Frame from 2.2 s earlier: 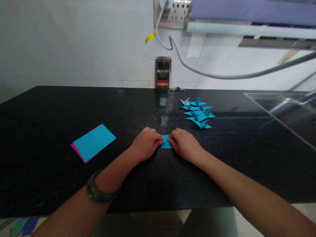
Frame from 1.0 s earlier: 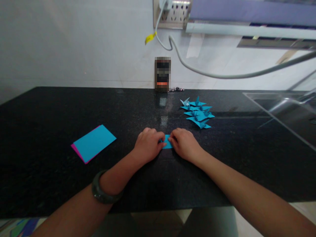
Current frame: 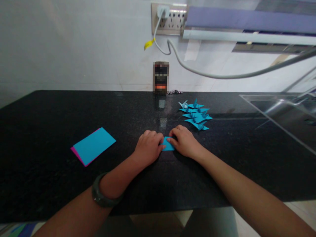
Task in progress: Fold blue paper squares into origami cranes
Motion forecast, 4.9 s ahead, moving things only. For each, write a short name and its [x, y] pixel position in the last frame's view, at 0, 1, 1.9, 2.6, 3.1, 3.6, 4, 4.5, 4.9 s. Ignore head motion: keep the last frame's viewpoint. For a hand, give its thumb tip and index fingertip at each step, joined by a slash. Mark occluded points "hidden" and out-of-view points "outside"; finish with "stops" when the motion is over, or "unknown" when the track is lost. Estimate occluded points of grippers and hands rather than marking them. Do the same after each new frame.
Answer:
partly folded blue origami paper: [167, 144] [168, 150] [172, 138] [170, 140] [172, 141] [172, 144] stops
left hand: [163, 147]/[161, 144] [165, 149]/[164, 149] [163, 140]/[163, 144] [165, 141]/[167, 145] [164, 151]/[165, 148] [165, 154]/[164, 149] [165, 154]/[165, 149] [165, 154]/[165, 149] [163, 151]/[166, 148]
right hand: [169, 138]/[170, 137] [170, 145]/[171, 144] [177, 129]/[173, 134] [170, 139]/[171, 140] [173, 139]/[172, 139] [177, 150]/[172, 144] [176, 144]/[177, 148] [177, 153]/[173, 146] [174, 144]/[174, 147]

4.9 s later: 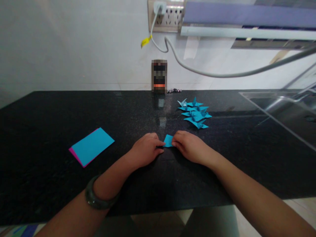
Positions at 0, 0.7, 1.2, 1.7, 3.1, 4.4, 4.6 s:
partly folded blue origami paper: [169, 142] [169, 141] [168, 141] [168, 140] [170, 141] [165, 151] [165, 151]
left hand: [163, 150]/[165, 147] [162, 150]/[164, 147] [161, 147]/[162, 151] [164, 148]/[169, 145] [169, 155]/[167, 146] [159, 144]/[158, 144] [158, 143]/[158, 144]
right hand: [173, 143]/[174, 146] [172, 139]/[173, 141] [171, 139]/[174, 140] [172, 139]/[173, 140] [174, 134]/[171, 133] [170, 150]/[166, 150] [170, 150]/[166, 152]

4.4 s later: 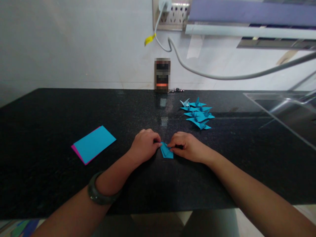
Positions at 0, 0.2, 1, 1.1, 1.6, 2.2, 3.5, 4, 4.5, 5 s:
left hand: [161, 144]/[159, 143] [160, 143]/[159, 143] [160, 144]/[160, 144] [162, 145]/[160, 144] [163, 148]/[160, 142] [163, 147]/[159, 143] [162, 147]/[158, 144] [163, 148]/[159, 140] [163, 147]/[162, 143] [163, 148]/[165, 140]

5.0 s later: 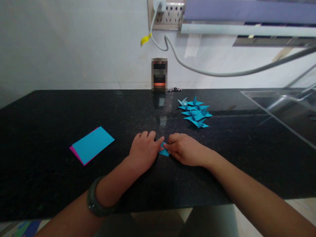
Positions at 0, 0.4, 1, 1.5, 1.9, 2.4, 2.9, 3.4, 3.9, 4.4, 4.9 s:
partly folded blue origami paper: [164, 149] [165, 150] [164, 151] [163, 151] [164, 137] [166, 139] [166, 137] [165, 136] [163, 138] [163, 136] [166, 133]
left hand: [161, 147]/[163, 139] [161, 148]/[163, 139] [163, 144]/[162, 139] [156, 138]/[159, 137] [156, 133]/[158, 125] [166, 135]/[164, 136] [163, 132]/[164, 129] [165, 137]/[168, 134] [164, 134]/[165, 131] [166, 137]/[169, 136] [167, 137]/[164, 128]
right hand: [169, 151]/[167, 152] [172, 154]/[169, 153] [170, 158]/[171, 155] [165, 161]/[171, 156] [170, 138]/[169, 142] [168, 136]/[169, 142] [169, 134]/[170, 140] [169, 137]/[171, 137] [166, 144]/[169, 145] [166, 138]/[170, 141] [167, 136]/[171, 137]

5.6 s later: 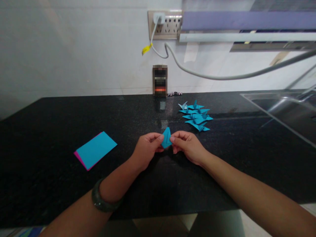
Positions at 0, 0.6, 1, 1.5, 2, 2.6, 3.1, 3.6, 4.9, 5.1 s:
partly folded blue origami paper: [166, 138] [168, 138] [166, 134] [169, 143] [170, 145] [170, 147] [169, 147] [168, 148] [168, 142] [169, 142]
left hand: [166, 136]/[166, 140] [168, 139]/[167, 140] [165, 137]/[159, 136] [169, 139]/[169, 139] [169, 143]/[165, 140] [169, 143]/[166, 141] [169, 141]/[168, 144] [167, 140]/[168, 146] [168, 138]/[167, 136] [170, 141]/[168, 134]

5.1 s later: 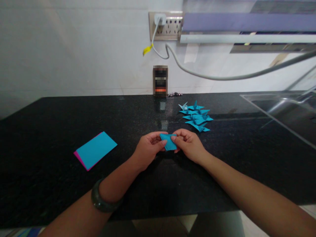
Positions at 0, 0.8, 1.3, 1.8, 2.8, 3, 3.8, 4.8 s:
partly folded blue origami paper: [169, 142] [170, 140] [171, 140] [169, 141] [169, 141] [170, 142] [164, 137] [161, 140]
left hand: [170, 142]/[169, 135] [168, 139]/[168, 132] [169, 141]/[170, 141] [167, 142]/[171, 141] [168, 142]/[171, 140] [167, 142]/[171, 140] [163, 135]/[164, 135] [163, 133]/[165, 136]
right hand: [171, 138]/[172, 139] [175, 133]/[175, 138] [174, 137]/[173, 134] [173, 138]/[171, 137] [174, 138]/[172, 138] [174, 138]/[171, 139] [176, 143]/[171, 145] [170, 152]/[163, 153]

